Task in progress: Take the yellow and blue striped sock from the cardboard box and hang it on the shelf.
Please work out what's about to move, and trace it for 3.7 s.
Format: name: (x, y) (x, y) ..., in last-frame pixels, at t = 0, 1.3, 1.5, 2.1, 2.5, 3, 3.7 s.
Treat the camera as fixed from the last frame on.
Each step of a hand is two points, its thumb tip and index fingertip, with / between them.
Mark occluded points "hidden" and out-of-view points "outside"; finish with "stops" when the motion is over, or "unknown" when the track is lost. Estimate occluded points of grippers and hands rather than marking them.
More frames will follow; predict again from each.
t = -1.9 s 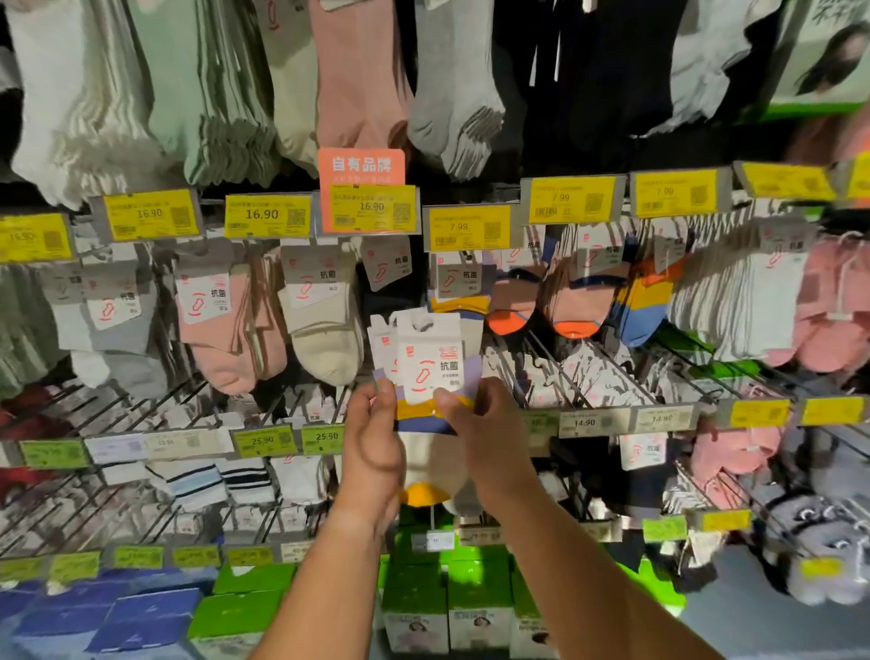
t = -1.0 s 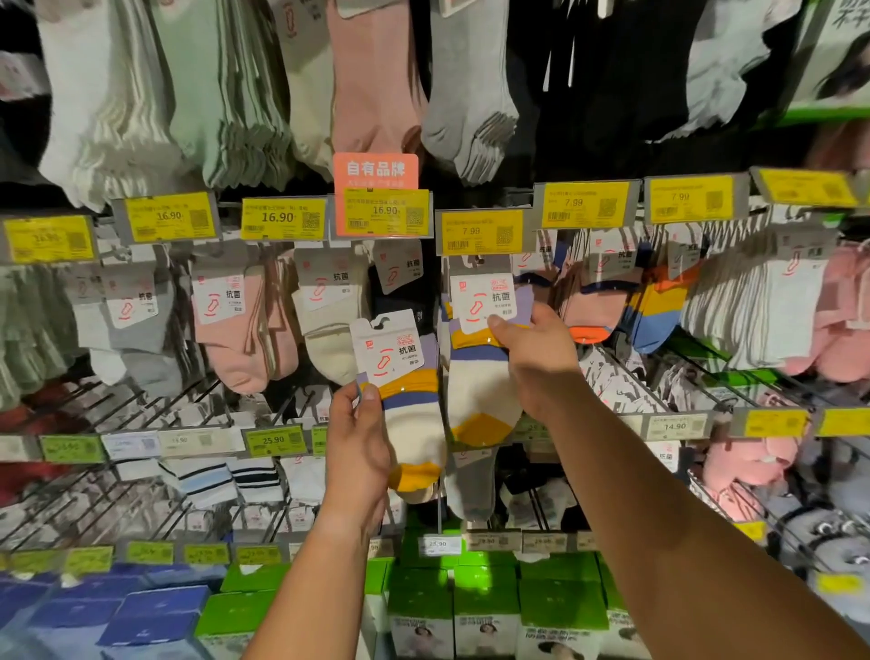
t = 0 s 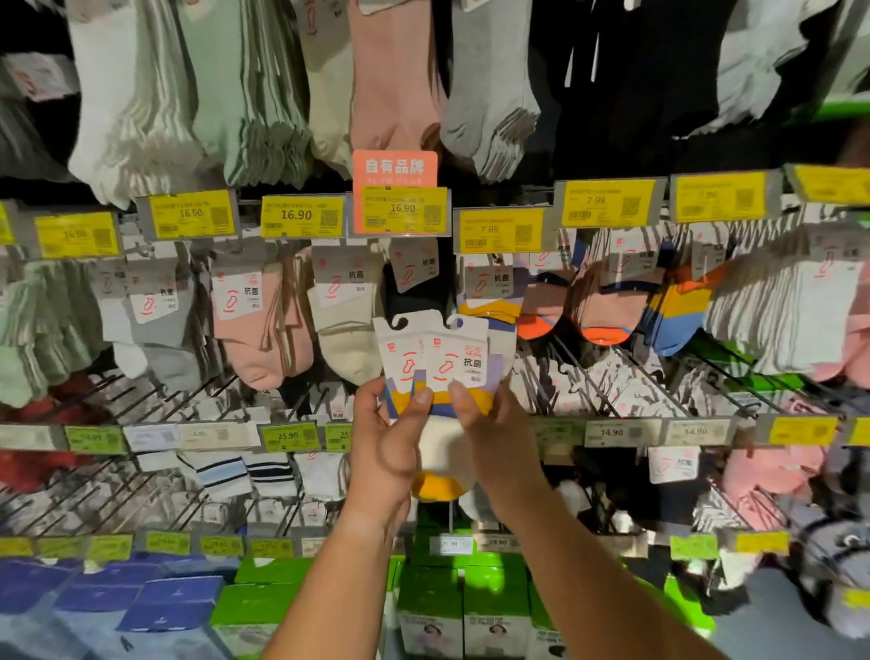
yellow and blue striped sock: (450, 406) (484, 322) (484, 318) hidden hidden hidden hidden
yellow and blue striped sock: (402, 381) (407, 400) (406, 399) (501, 361) (500, 355) (488, 330) (478, 339)
left hand: (426, 390)/(403, 376) (372, 387)/(381, 384) (372, 386)/(381, 383) (482, 334)/(487, 338) (477, 327)/(478, 349) (470, 310)/(464, 346) (845, 635)/(780, 596)
right hand: (464, 378)/(466, 375) (494, 322)/(507, 306) (491, 310)/(512, 331) (516, 325)/(518, 335) (516, 306)/(520, 330) (506, 293)/(527, 306) outside

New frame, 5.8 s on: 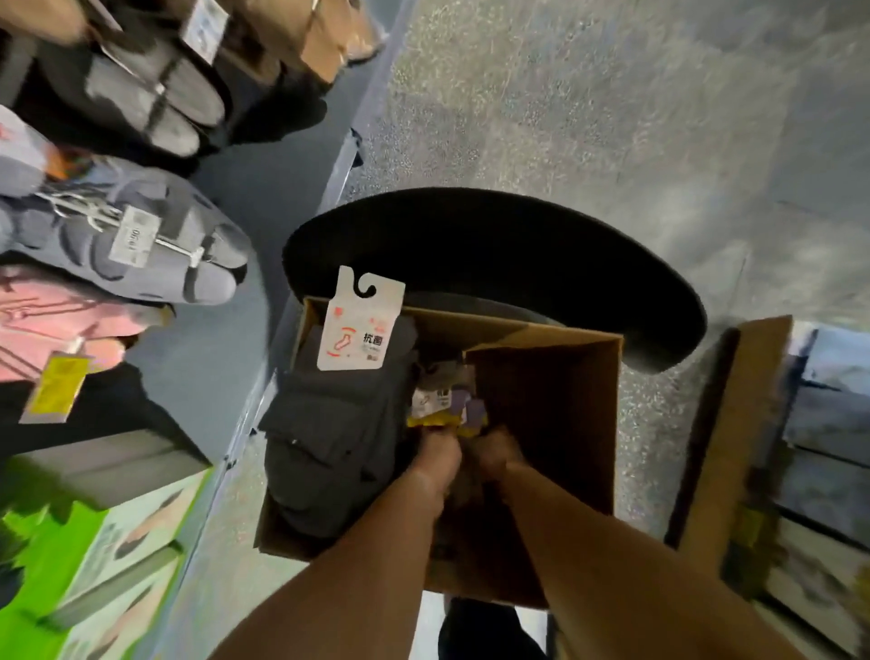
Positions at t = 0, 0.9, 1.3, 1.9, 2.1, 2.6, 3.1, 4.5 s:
yellow and blue striped sock: (446, 412) (460, 424) (465, 515) hidden hidden hidden hidden hidden
left hand: (469, 409)/(462, 413) (463, 429)/(461, 432) (459, 482)/(446, 472) unknown
right hand: (459, 435)/(468, 434) (450, 440)/(496, 422) (450, 529)/(473, 478) unknown

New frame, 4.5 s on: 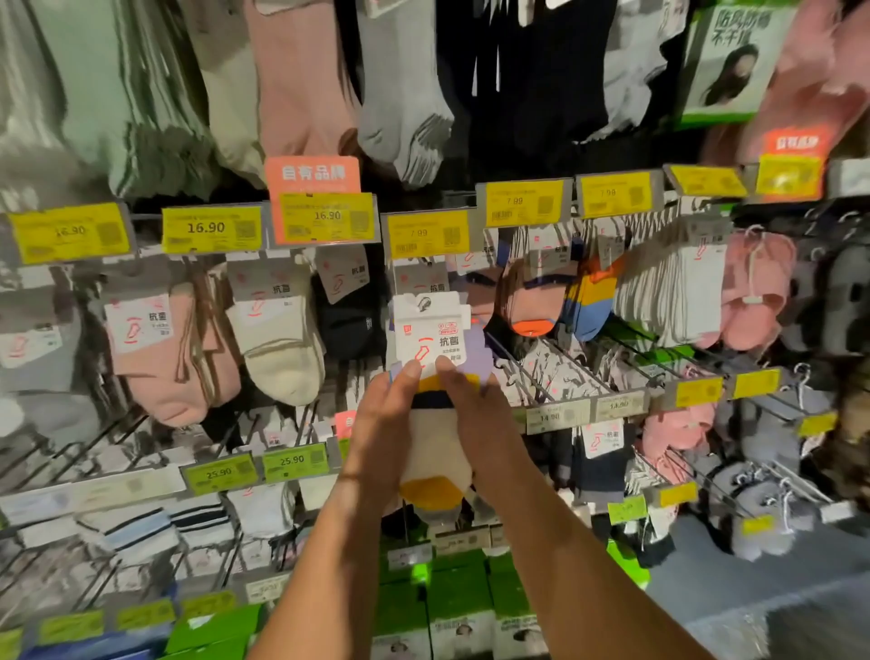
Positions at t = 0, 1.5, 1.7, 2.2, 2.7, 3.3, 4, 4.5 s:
yellow and blue striped sock: (435, 401) (437, 351) (428, 333) (429, 316) (429, 316) hidden hidden hidden
yellow and blue striped sock: hidden (367, 424) (367, 422) (373, 413) (397, 421) (432, 352) (429, 319) (429, 319)
yellow and blue striped sock: hidden hidden hidden hidden (341, 372) (363, 407) (372, 405) (399, 413)
left hand: (424, 359)/(436, 368) (351, 383)/(339, 381) (347, 395)/(341, 388) (363, 383)/(350, 382) (341, 378)/(345, 378) (330, 381)/(327, 379) (359, 383)/(352, 388) (335, 385)/(348, 384)
right hand: (435, 357)/(435, 364) (447, 310)/(459, 323) (437, 295)/(457, 311) (427, 329)/(439, 354) (400, 372)/(412, 390) (444, 303)/(461, 339) (388, 377)/(412, 395) (403, 385)/(404, 382)

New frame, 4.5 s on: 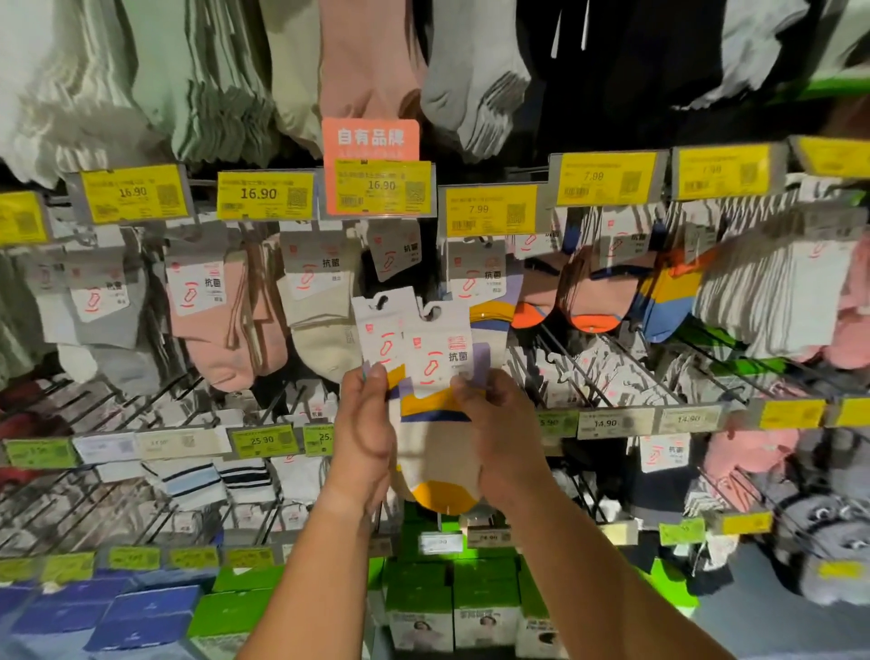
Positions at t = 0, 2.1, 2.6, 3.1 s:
yellow and blue striped sock: (440, 406) (484, 334) (483, 303) (483, 303)
yellow and blue striped sock: (387, 365) hidden (399, 373) (428, 371)
right hand: (448, 374)/(448, 371) (499, 291)/(505, 298) (485, 312)/(493, 335) (454, 344)/(464, 368)

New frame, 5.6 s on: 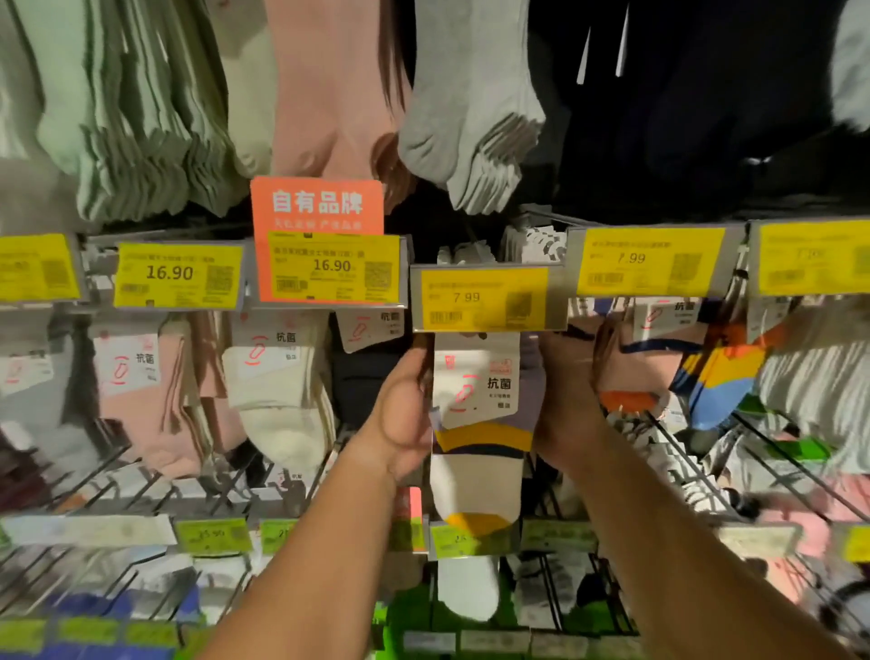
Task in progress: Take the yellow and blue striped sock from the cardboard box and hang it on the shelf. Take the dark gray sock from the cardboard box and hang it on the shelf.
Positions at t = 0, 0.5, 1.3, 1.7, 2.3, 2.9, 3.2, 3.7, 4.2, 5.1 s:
left hand: (432, 349)/(481, 354) (435, 411)/(455, 426) unknown

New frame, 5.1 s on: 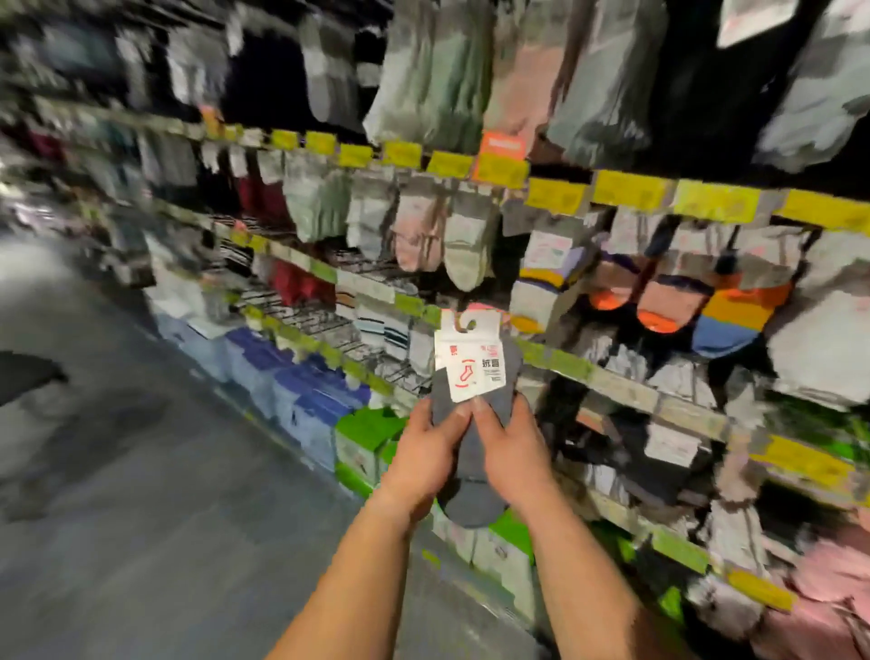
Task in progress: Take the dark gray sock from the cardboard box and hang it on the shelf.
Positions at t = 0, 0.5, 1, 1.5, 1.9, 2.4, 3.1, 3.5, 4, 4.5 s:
dark gray sock: (473, 419) (213, 338) (100, 254) (64, 221) (85, 206) (115, 183) (120, 177) (124, 176) (125, 173) (121, 157)
bunch of dark gray socks: hidden hidden hidden hidden hidden hidden (123, 153) (123, 157) (129, 171) (128, 177)
left hand: (478, 412)/(478, 398) (201, 325)/(207, 321) (86, 245)/(93, 247) (50, 215)/(61, 215) (68, 194)/(78, 197) (106, 173)/(113, 172) (112, 162)/(130, 168) (117, 161)/(129, 164) (128, 167)/(137, 167) (127, 166)/(136, 166)
right hand: (482, 403)/(493, 400) (198, 316)/(234, 321) (92, 242)/(112, 244) (51, 206)/(70, 208) (77, 192)/(93, 196) (112, 172)/(127, 177) (122, 169)/(125, 171) (125, 168)/(133, 169) (127, 163)/(132, 161) (123, 147)/(125, 142)

